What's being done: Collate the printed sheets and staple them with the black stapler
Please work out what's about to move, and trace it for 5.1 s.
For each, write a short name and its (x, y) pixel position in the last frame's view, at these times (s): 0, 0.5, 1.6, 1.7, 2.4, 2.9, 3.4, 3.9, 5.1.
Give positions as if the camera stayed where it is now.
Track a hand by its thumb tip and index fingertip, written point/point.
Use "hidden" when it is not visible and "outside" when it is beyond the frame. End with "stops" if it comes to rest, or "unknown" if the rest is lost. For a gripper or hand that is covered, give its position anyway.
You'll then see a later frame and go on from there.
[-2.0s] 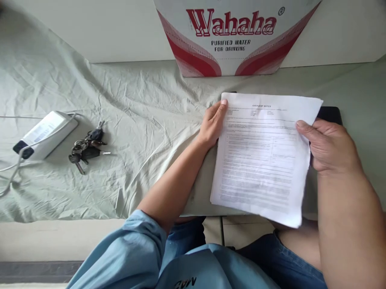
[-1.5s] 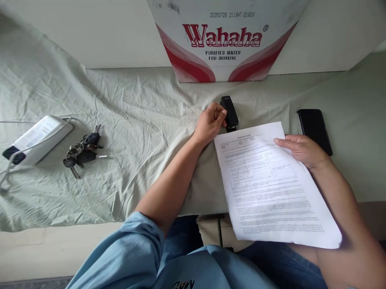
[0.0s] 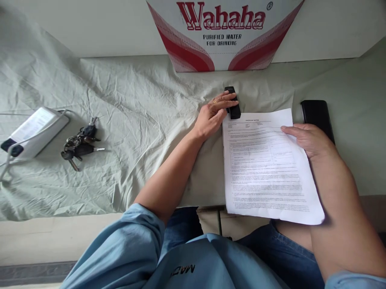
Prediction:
stack of printed sheets: (268, 166) (266, 168) (268, 130) (270, 128) (269, 129) (268, 131) (266, 132) (264, 134) (260, 102)
left hand: (232, 109)/(239, 107) (237, 111)/(236, 102) (226, 95)/(218, 117) (226, 94)/(218, 116) (229, 91)/(215, 114) (231, 93)/(218, 115) (230, 91)/(218, 114) (231, 90)/(218, 115) (207, 79)/(216, 90)
right hand: (278, 129)/(277, 130) (278, 133)/(285, 134) (298, 100)/(303, 98) (300, 101)/(306, 102) (299, 100)/(306, 96) (296, 102)/(302, 99) (293, 103)/(301, 105) (302, 99)/(310, 96) (277, 138)/(280, 119)

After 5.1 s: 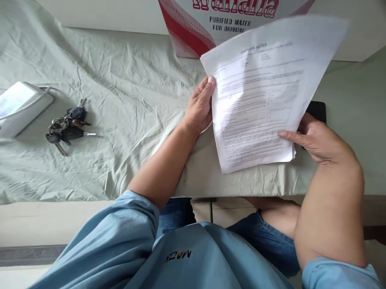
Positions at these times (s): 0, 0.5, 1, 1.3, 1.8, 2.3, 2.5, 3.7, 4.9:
stack of printed sheets: (262, 98) (299, 73) (298, 116) (294, 97) (258, 161) (257, 165) (259, 162) (268, 161) (268, 158)
left hand: (210, 69)/(219, 82) (224, 86)/(216, 79) (229, 109)/(222, 102) (229, 92)/(221, 105) (239, 130)/(221, 134) (233, 131)/(233, 126) (233, 126)/(234, 120) (235, 116)/(231, 122) (230, 126)/(230, 128)

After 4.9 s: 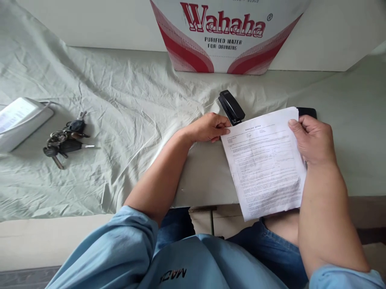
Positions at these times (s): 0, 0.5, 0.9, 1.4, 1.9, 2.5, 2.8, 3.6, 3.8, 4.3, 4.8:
left hand: (227, 133)/(228, 135) (226, 135)/(227, 137) (227, 136)/(228, 139) (228, 135)/(226, 140) (228, 135)/(225, 141) (224, 124)/(226, 121) (226, 123)/(233, 103) (225, 124)/(240, 116) (225, 124)/(242, 110) (233, 119)/(242, 110) (235, 120)/(240, 111)
right hand: (284, 119)/(293, 133) (290, 117)/(297, 129) (290, 120)/(293, 130) (292, 116)/(295, 129) unknown

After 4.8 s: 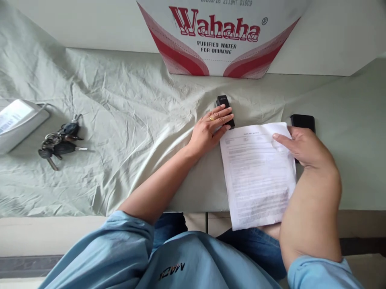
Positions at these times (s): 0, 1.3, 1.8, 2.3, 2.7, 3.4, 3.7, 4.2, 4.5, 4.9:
stack of printed sheets: hidden (246, 186) (209, 258) (217, 221) (207, 238) (209, 225) (209, 225) (209, 225) (209, 225) (222, 196)
left hand: (228, 128)/(235, 117) (216, 168)/(220, 169) (204, 216)/(202, 199) unknown

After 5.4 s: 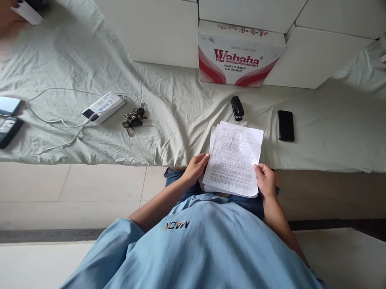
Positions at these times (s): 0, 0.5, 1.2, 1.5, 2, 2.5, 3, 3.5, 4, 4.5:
stack of printed sheets: (234, 159) (239, 159) (237, 158) (236, 158) (237, 159) (238, 160) (236, 160) (229, 155) (239, 150) (250, 147)
left hand: (214, 152)/(208, 164) (213, 146)/(209, 152) (213, 147)/(211, 150) (215, 147)/(209, 151) (215, 149)/(209, 150) (214, 148)/(209, 151) (218, 147)/(209, 152) (217, 143)/(210, 149) (224, 149)/(218, 154) (216, 144)/(210, 128)
right hand: (254, 165)/(254, 169) (259, 166)/(261, 168) (258, 165)/(258, 168) (256, 164)/(257, 167) (258, 163)/(258, 169) (258, 163)/(259, 166) (256, 162)/(257, 164) (260, 170)/(258, 170) (255, 171)/(246, 168) (261, 168)/(264, 165)

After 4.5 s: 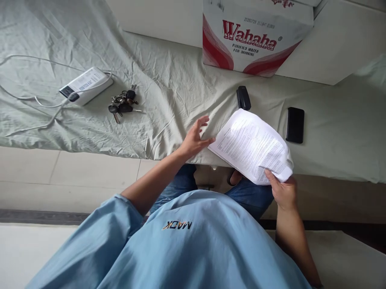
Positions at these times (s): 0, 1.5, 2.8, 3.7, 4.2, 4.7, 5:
stack of printed sheets: (252, 146) (253, 155) (258, 167) (254, 161) (255, 162) (254, 163) (269, 171)
black stapler: (243, 98) (243, 98) (243, 98) (243, 98) (241, 114) stops
right hand: (263, 170)/(266, 167) (263, 175)/(265, 170) (262, 189)/(263, 182) (247, 186)/(248, 180) (246, 186)/(247, 180) (243, 187)/(240, 186) (252, 194)/(249, 195)

